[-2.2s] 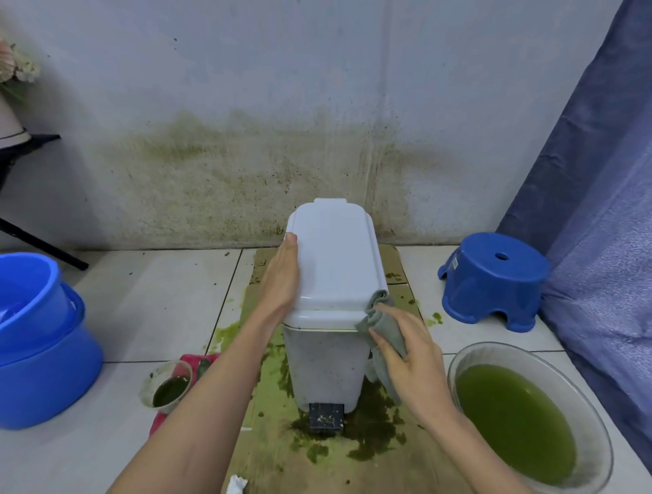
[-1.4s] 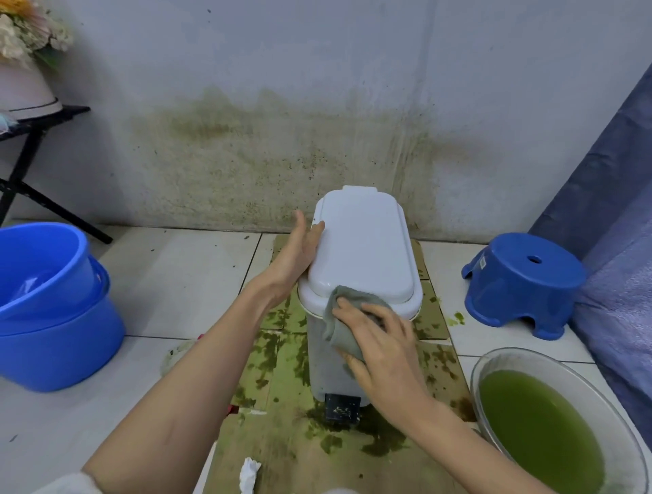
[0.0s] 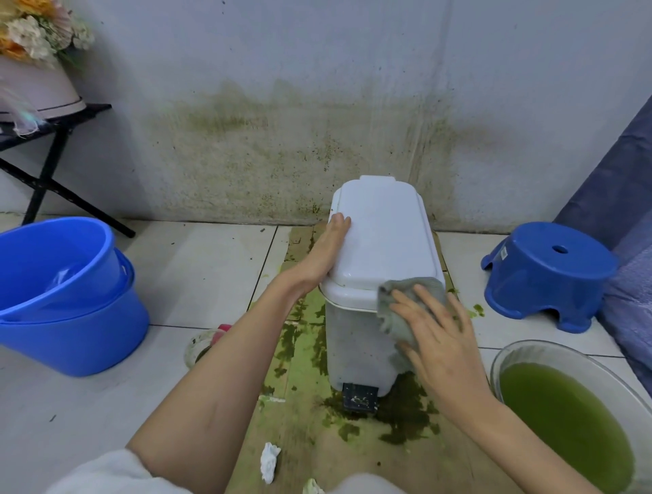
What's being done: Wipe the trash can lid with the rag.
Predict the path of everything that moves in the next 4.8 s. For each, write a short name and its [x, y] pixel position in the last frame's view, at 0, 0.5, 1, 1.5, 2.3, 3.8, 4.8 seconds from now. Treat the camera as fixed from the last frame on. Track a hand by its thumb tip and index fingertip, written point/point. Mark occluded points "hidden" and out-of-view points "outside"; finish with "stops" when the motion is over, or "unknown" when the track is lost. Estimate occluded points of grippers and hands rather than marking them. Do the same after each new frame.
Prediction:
gray-green rag: [402, 304] [430, 316] [428, 334] [425, 334] [428, 229] [436, 239] [450, 300]
left hand: [345, 215]/[349, 216] [378, 236]/[351, 215] [371, 232]/[350, 216] [363, 228]/[352, 215] [365, 233]/[352, 215] stops
right hand: [397, 346]/[393, 302] [434, 287]/[431, 279] [426, 328]/[424, 292] [423, 325]/[429, 292] [437, 206]/[427, 214] [427, 234]/[421, 226] [438, 243]/[424, 242]

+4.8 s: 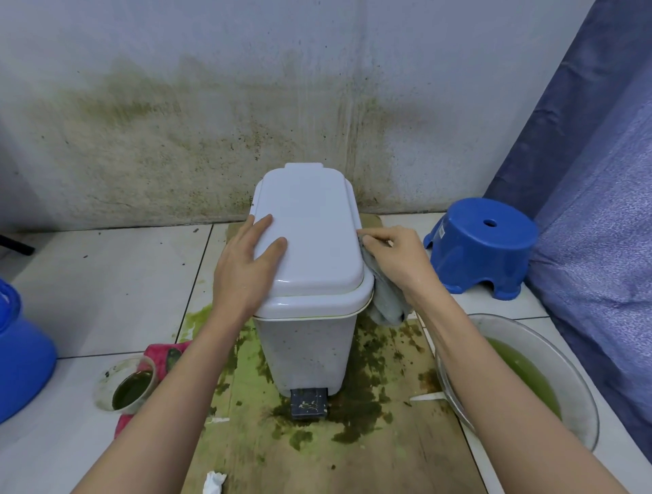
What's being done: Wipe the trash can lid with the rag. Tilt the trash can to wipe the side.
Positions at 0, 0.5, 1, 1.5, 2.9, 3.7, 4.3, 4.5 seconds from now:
gray-green rag: [384, 292] [374, 260] [383, 269] [379, 273] [369, 334] [377, 228] [296, 253] [290, 257]
white pedal trash can: [309, 279] [309, 279] [309, 279] [309, 279] [309, 279] [303, 281] [256, 282] [253, 280]
left hand: [283, 235]/[270, 211] [281, 236]/[271, 211] [282, 238]/[273, 212] [279, 237]/[273, 212] [282, 237]/[273, 214] [360, 210]/[342, 186] [262, 204]/[239, 185] [259, 204]/[237, 185]
right hand: [366, 233]/[353, 233] [366, 242]/[362, 227] [372, 255]/[363, 254] [364, 227]/[355, 228] [373, 300]/[382, 286] [368, 235]/[361, 231] [290, 261]/[300, 252] [288, 258]/[291, 243]

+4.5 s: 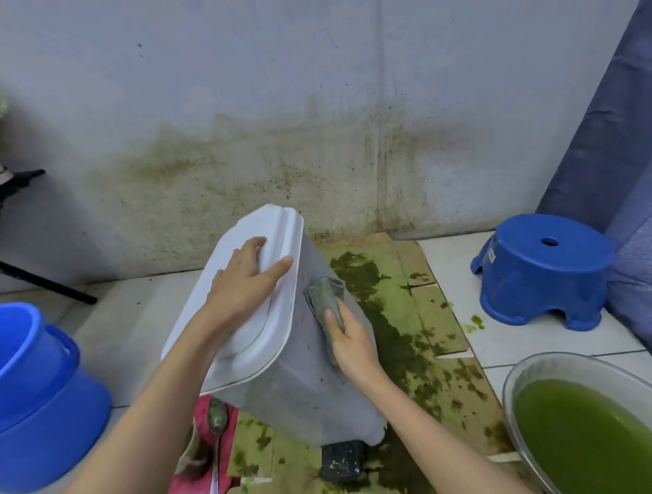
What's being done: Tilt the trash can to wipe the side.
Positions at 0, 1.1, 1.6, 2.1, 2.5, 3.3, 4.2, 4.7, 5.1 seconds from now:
gray-green rag: [324, 303] [306, 262] [303, 237] [310, 256] [297, 263] [338, 334] [328, 321] [354, 342] [304, 244]
left hand: [287, 253]/[265, 234] [278, 260]/[280, 238] [283, 258]/[287, 237] [279, 248]/[277, 225] [270, 249]/[266, 224] [287, 250]/[277, 224] [322, 263]/[293, 220] [284, 268]/[268, 225] [282, 272]/[277, 231]
right hand: [322, 305]/[324, 287] [310, 256]/[312, 247] [299, 233]/[302, 226] [302, 244]/[292, 233] [291, 259]/[287, 241] [340, 326]/[340, 306] [327, 320]/[331, 296] [357, 331]/[364, 324] [308, 239]/[304, 237]

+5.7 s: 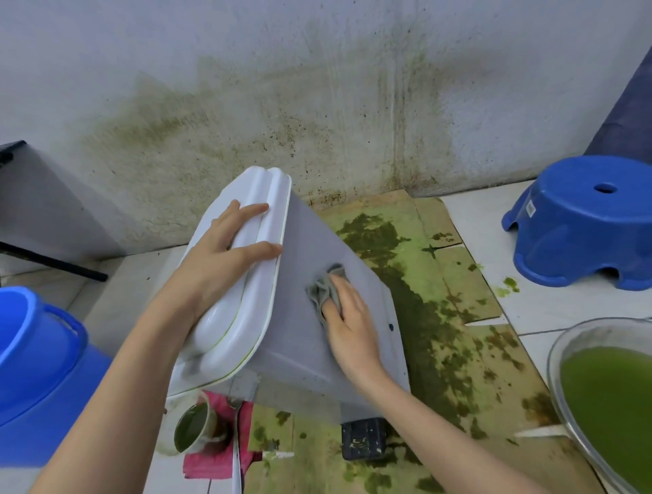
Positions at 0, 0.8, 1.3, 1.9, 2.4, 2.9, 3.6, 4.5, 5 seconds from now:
gray-green rag: [325, 291] [372, 285] [372, 351] [384, 345] [399, 400] [399, 350] [320, 334] [274, 336] [323, 250]
white pedal trash can: [284, 304] [298, 298] [296, 301] [285, 304] [292, 304] [295, 302] [295, 302] [277, 304] [280, 303]
left hand: [281, 240]/[276, 194] [298, 239]/[294, 197] [302, 240]/[300, 199] [278, 239]/[275, 200] [285, 240]/[283, 199] [292, 238]/[288, 197] [288, 238]/[286, 200] [268, 243]/[265, 204] [267, 240]/[263, 203]
right hand: [327, 296]/[330, 270] [370, 283]/[373, 273] [370, 352]/[374, 326] [382, 345]/[380, 331] [402, 395]/[403, 374] [399, 346]/[391, 341] [313, 342]/[306, 311] [263, 348]/[272, 306] [315, 249]/[323, 234]

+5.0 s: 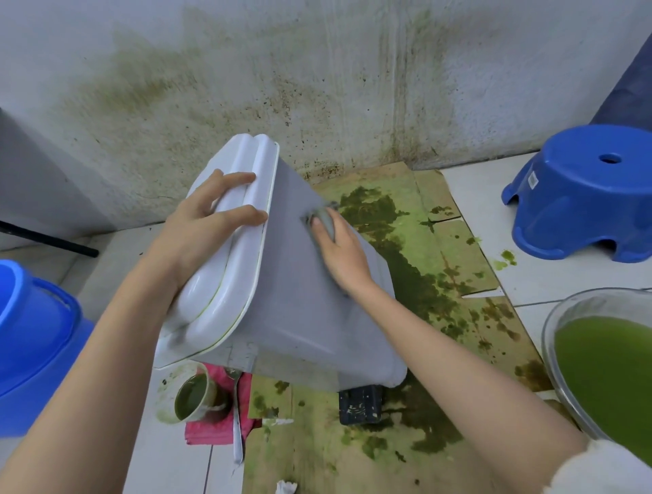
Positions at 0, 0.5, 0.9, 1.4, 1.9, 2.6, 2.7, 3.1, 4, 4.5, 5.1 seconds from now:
gray-green rag: [322, 220] [371, 277] [379, 258] [378, 252] [387, 281] [394, 315] [360, 284] [360, 228] [392, 284] [323, 224] [318, 210]
white pedal trash can: [279, 271] [287, 267] [288, 264] [295, 262] [306, 263] [314, 268] [310, 268] [308, 268] [300, 263] [284, 269] [290, 269]
left hand: [264, 205]/[259, 165] [276, 201]/[272, 158] [266, 207]/[260, 161] [276, 206]/[269, 159] [291, 201]/[285, 154] [307, 197]/[307, 154] [301, 200]/[300, 157] [300, 202]/[298, 158] [275, 183]/[285, 160] [272, 175]/[294, 154] [289, 169]/[305, 145]
right hand: [314, 219]/[321, 204] [367, 271]/[374, 259] [380, 249]/[377, 250] [379, 242]/[375, 246] [385, 279]/[383, 272] [394, 309]/[395, 298] [358, 280]/[360, 261] [359, 227]/[362, 222] [398, 276]/[395, 284] [325, 192]/[320, 167] [303, 198]/[303, 187]

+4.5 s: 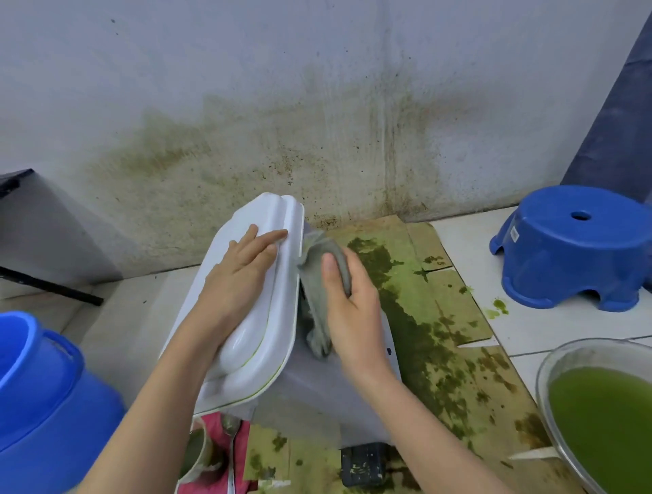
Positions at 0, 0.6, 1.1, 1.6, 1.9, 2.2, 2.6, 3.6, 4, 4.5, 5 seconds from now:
gray-green rag: [319, 285] [315, 273] [301, 249] [301, 282] [303, 205] [316, 211] [334, 363] [455, 404] [458, 405] [445, 424] [440, 354]
white pedal trash can: [284, 326] [290, 327] [288, 327] [283, 326] [292, 322] [296, 321] [299, 323] [373, 338] [363, 345] stops
left hand: [275, 242]/[295, 225] [290, 236]/[305, 219] [277, 239]/[289, 216] [273, 241]/[280, 215] [281, 241]/[293, 216] [285, 238]/[299, 214] [297, 238]/[312, 215] [338, 283]/[332, 250] [320, 299]/[319, 267] [322, 295]/[324, 264] [319, 297]/[325, 266]
right hand: [321, 258]/[317, 237] [302, 263]/[302, 252] [299, 243]/[296, 235] [291, 283]/[287, 269] [298, 200]/[300, 201] [312, 203]/[304, 211] [310, 356]/[314, 323] [440, 348]/[439, 329] [442, 355]/[447, 331] [409, 391]/[439, 337] [434, 351]/[437, 315]

